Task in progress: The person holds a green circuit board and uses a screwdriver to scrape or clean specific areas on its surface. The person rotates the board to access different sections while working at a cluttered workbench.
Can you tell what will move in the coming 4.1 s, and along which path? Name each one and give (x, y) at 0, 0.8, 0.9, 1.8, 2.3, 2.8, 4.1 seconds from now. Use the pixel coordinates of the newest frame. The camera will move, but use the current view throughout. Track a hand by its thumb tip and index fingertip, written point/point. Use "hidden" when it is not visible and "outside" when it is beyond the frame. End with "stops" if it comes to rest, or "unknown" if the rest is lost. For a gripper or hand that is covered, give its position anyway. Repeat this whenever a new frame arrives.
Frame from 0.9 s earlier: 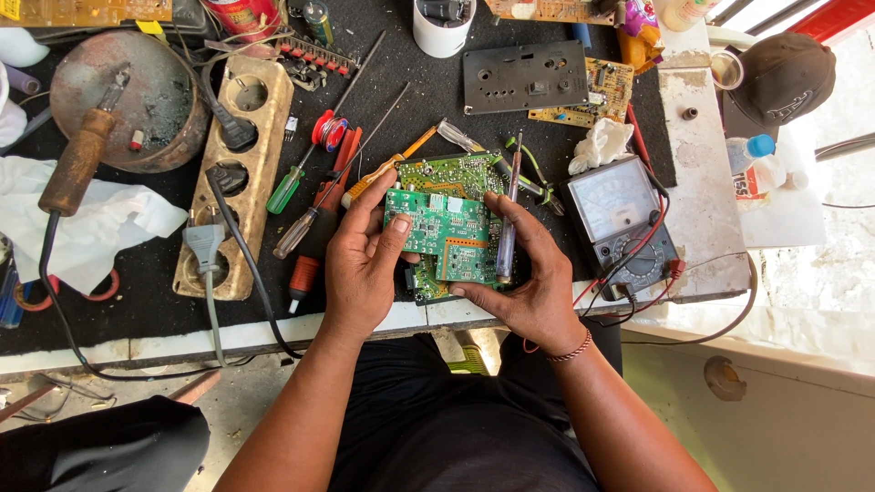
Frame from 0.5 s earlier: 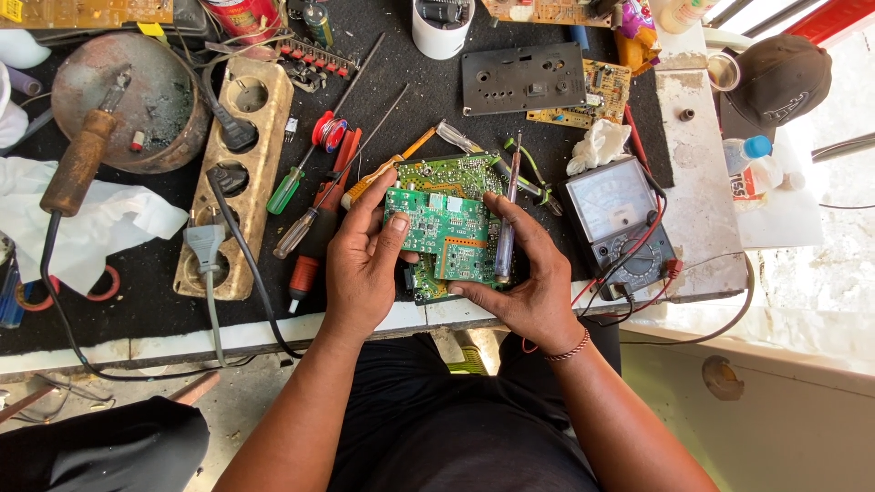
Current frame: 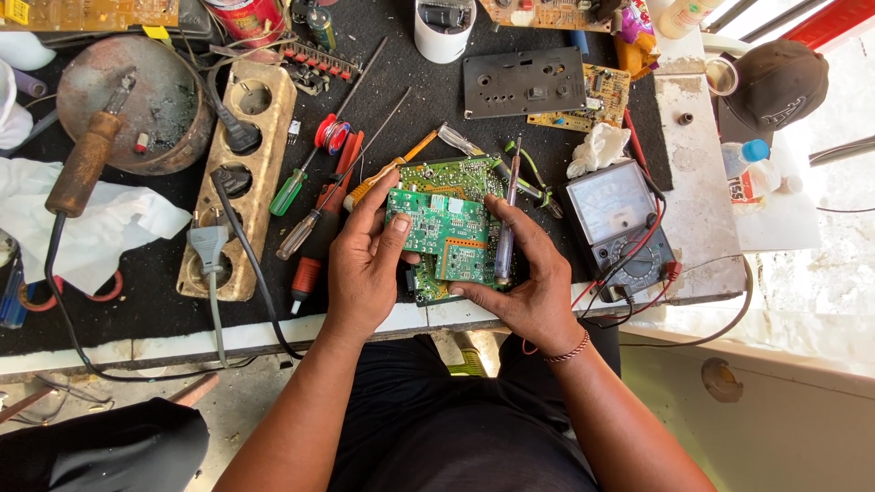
clear purple-handled screwdriver: (507, 225) (506, 226) (504, 225) (511, 224) (507, 227) (507, 228) (509, 245)
left hand: (399, 219)/(391, 173) (401, 219)/(392, 170) (402, 220)/(391, 170) (395, 217)/(389, 169) (393, 212)/(389, 165) (394, 214)/(381, 165) (403, 244)/(387, 181)
right hand: (450, 291)/(500, 200) (450, 293)/(499, 200) (450, 293)/(498, 200) (453, 293)/(505, 201) (452, 291)/(500, 197) (455, 292)/(501, 200) (452, 307)/(509, 218)

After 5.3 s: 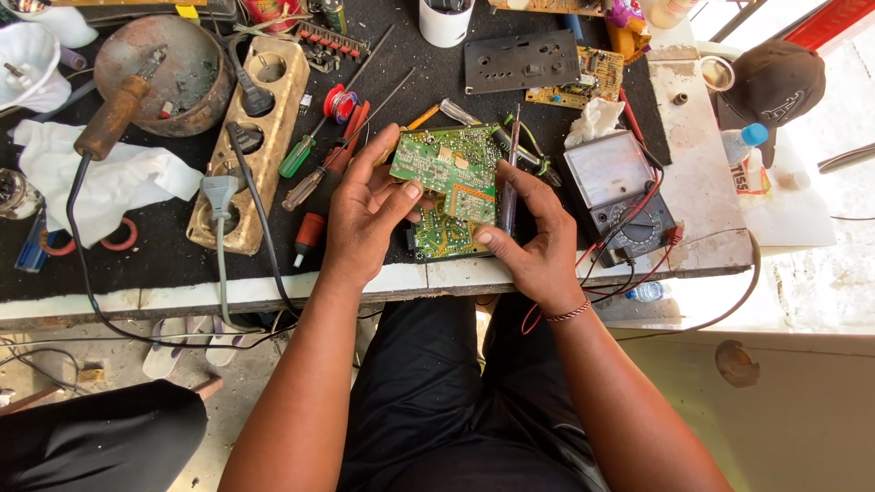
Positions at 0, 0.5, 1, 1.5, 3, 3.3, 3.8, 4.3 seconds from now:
clear purple-handled screwdriver: (510, 184) (511, 166) stops
left hand: (417, 187)/(395, 128) (423, 193)/(417, 158) (434, 201)/(413, 147) (441, 201)/(414, 151) (449, 200)/(416, 163) stops
right hand: (474, 234)/(506, 165) (482, 226)/(498, 172) (482, 217)/(496, 172) stops

